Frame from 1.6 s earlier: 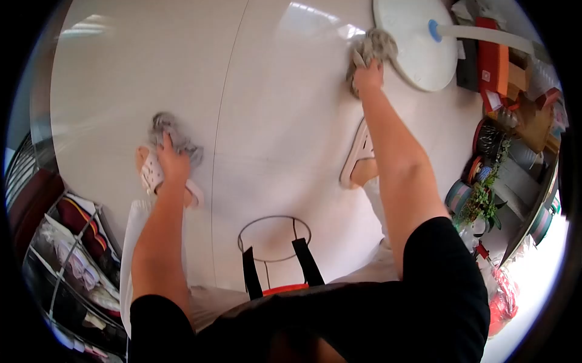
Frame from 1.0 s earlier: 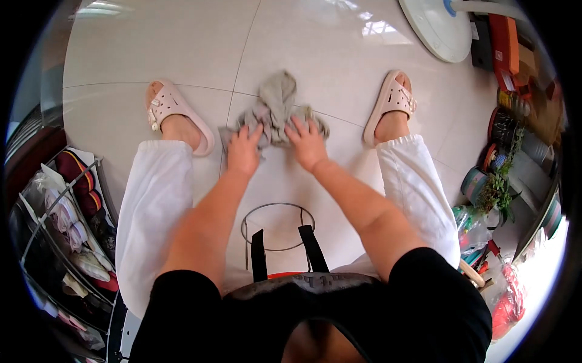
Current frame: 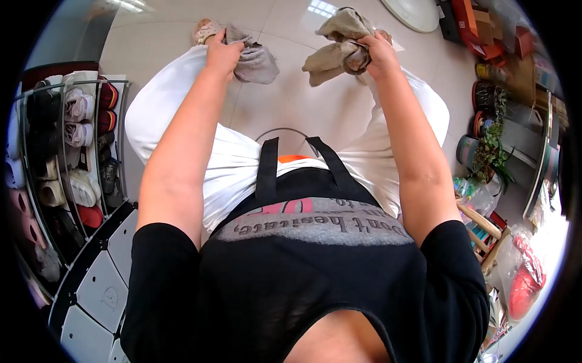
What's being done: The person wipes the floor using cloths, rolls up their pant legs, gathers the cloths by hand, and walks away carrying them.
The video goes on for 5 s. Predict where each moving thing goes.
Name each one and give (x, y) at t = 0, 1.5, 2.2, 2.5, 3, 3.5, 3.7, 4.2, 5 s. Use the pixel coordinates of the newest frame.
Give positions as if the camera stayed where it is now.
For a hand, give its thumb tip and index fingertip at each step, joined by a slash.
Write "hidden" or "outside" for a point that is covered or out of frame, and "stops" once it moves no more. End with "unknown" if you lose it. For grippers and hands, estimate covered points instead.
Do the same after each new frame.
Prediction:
gray cloth: (251, 60) (189, 75) (188, 77) (188, 76) (187, 74) (143, 137) (146, 140) (179, 45) (252, 111)
khaki cloth: (339, 48) (301, 49) (281, 55) (252, 115) (279, 61) (284, 61) (284, 62) (282, 63) (275, 126)
left hand: (243, 43)/(232, 29) (191, 97)/(186, 84) (192, 101)/(189, 83) (191, 100)/(189, 83) (194, 102)/(191, 85) (142, 140)/(144, 142) (147, 134)/(148, 138) (188, 54)/(189, 39) (250, 149)/(259, 135)
right hand: (360, 38)/(359, 28) (304, 66)/(301, 52) (297, 56)/(290, 46) (269, 130)/(259, 127) (297, 57)/(291, 44) (302, 61)/(300, 46) (301, 61)/(299, 46) (302, 61)/(300, 45) (284, 137)/(277, 124)

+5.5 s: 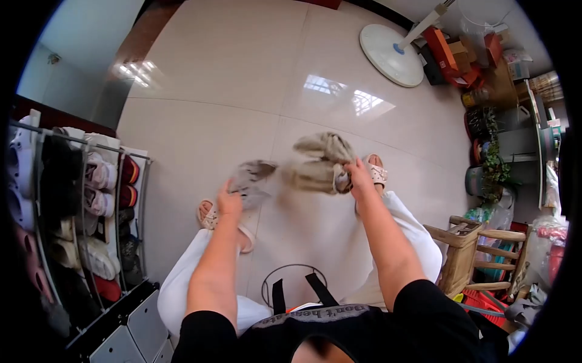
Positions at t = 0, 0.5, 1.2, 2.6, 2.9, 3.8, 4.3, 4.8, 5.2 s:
gray cloth: (252, 181) (231, 170) (229, 182) (288, 245) (289, 237) (258, 198) stops
khaki cloth: (320, 163) (353, 137) (278, 181) (354, 251) (352, 245) (410, 215) (397, 140) (326, 194) (319, 201)
left hand: (235, 192)/(231, 179) (228, 197)/(220, 177) (228, 198)/(221, 178) (289, 244)/(285, 227) (283, 238)/(277, 220) (252, 204)/(251, 184) (256, 205)/(254, 183) (253, 203)/(254, 183) (256, 204)/(259, 186)
right hand: (345, 166)/(345, 155) (358, 133)/(361, 130) (289, 202)/(277, 198) (362, 253)/(363, 232) (358, 247)/(360, 226) (408, 221)/(410, 225) (394, 146)/(397, 140) (341, 211)/(334, 202) (329, 215)/(322, 198)

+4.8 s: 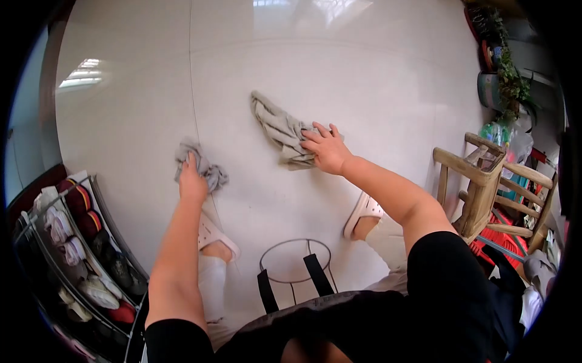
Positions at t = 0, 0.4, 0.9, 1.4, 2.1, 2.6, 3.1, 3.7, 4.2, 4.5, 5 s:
gray cloth: (201, 168) (201, 168) (263, 239) (240, 204) (236, 205) (239, 206) (241, 207) (261, 234) (260, 274) (246, 339) outside
khaki cloth: (289, 134) (282, 146) (293, 235) (404, 157) (276, 206) (400, 127) (300, 128) (281, 231) (298, 275) (316, 321) (299, 300)
left hand: (198, 178)/(190, 152) (202, 176)/(197, 153) (266, 252)/(273, 237) (221, 212)/(217, 190) (226, 215)/(220, 191) (226, 215)/(218, 191) (228, 216)/(219, 191) (259, 247)/(254, 229) (261, 279)/(245, 264) (238, 343)/(216, 333) outside
right hand: (318, 154)/(304, 143) (302, 162)/(286, 141) (306, 246)/(294, 236) (413, 162)/(416, 155) (293, 214)/(281, 210) (398, 125)/(401, 122) (316, 156)/(306, 135) (296, 245)/(286, 236) (304, 284)/(312, 258) (329, 331)/(327, 320) (308, 317)/(308, 300)

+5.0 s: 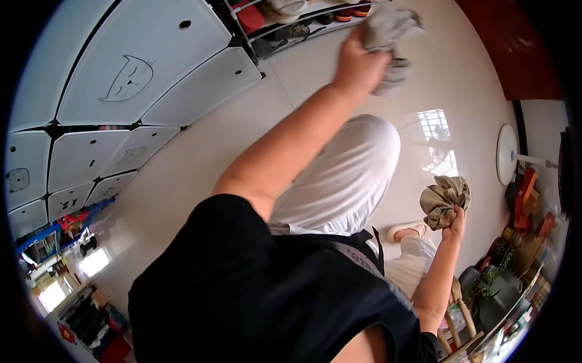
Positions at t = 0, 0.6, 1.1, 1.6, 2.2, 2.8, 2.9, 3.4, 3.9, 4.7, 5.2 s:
gray cloth: (389, 44) (227, 134) (231, 114) (293, 78) (311, 57) (372, 135) (373, 117) (303, 65) (359, 36) (383, 113) (283, 62)
khaki cloth: (445, 201) (423, 181) (405, 138) (399, 132) (399, 128) (398, 126) (399, 127) (400, 123) (401, 123) (398, 128) (399, 129)
left hand: (386, 56)/(382, 27) (219, 127)/(203, 127) (256, 104)/(241, 101) (285, 74)/(271, 70) (326, 63)/(320, 49) (369, 128)/(376, 126) (363, 107)/(367, 102) (304, 72)/(289, 62) (356, 45)/(346, 35) (373, 118)/(372, 112) (273, 88)/(269, 75)
right hand: (456, 205)/(458, 199) (433, 184)/(433, 178) (415, 136)/(413, 133) (401, 131)/(408, 124) stops

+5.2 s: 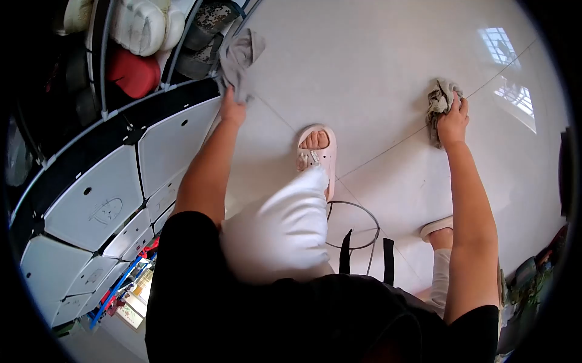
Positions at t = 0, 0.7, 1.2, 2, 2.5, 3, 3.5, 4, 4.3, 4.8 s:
gray cloth: (238, 60) (365, 95) (345, 71) (382, 205) (305, 35) (414, 198) (299, 86) (269, 47) (377, 16) (402, 145)
khaki cloth: (443, 109) (443, 118) (515, 162) (406, 227) (493, 165) (490, 164) (490, 166) (491, 165) (494, 122) (425, 186)
left hand: (241, 101)/(231, 86) (359, 135)/(365, 115) (327, 79)/(331, 53) (365, 206)/(380, 193) (303, 39)/(295, 24) (397, 203)/(414, 198) (280, 115)/(281, 95) (303, 33)/(291, 28) (390, 48)/(398, 27) (381, 184)/(402, 180)
right hand: (447, 116)/(453, 91) (455, 121)/(458, 103) (513, 175)/(521, 165) (408, 235)/(406, 218) (475, 181)/(490, 176) (475, 181)/(488, 175) (476, 181)/(488, 176) (475, 184)/(488, 178) (493, 127)/(499, 112) (413, 206)/(415, 189)

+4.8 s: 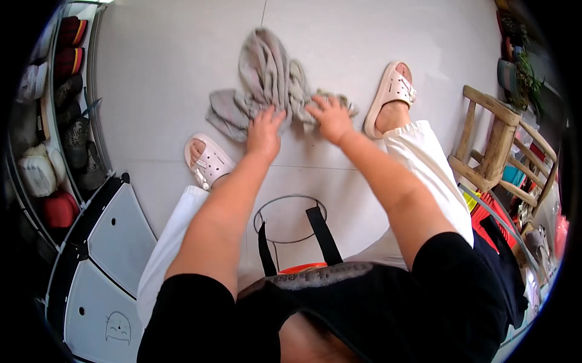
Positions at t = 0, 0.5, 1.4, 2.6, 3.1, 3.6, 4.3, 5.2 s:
gray cloth: (253, 89) (291, 171) (290, 226) (252, 143) (298, 216) (281, 192) (285, 193) (333, 269)
khaki cloth: (314, 96) (314, 174) (411, 215) (363, 92) (333, 202) (391, 178) (316, 197) (351, 267)
left hand: (273, 134)/(283, 113) (293, 194)/(296, 179) (277, 192)/(266, 170) (233, 138)/(220, 122) (291, 216)/(301, 200) (251, 183)/(244, 166) (262, 197)/(259, 180) (367, 281)/(367, 274)
right hand: (323, 122)/(307, 108) (319, 195)/(314, 179) (416, 204)/(419, 191) (356, 94)/(349, 75) (324, 211)/(315, 202) (400, 184)/(403, 170) (314, 215)/(306, 204) (421, 293)/(422, 284)

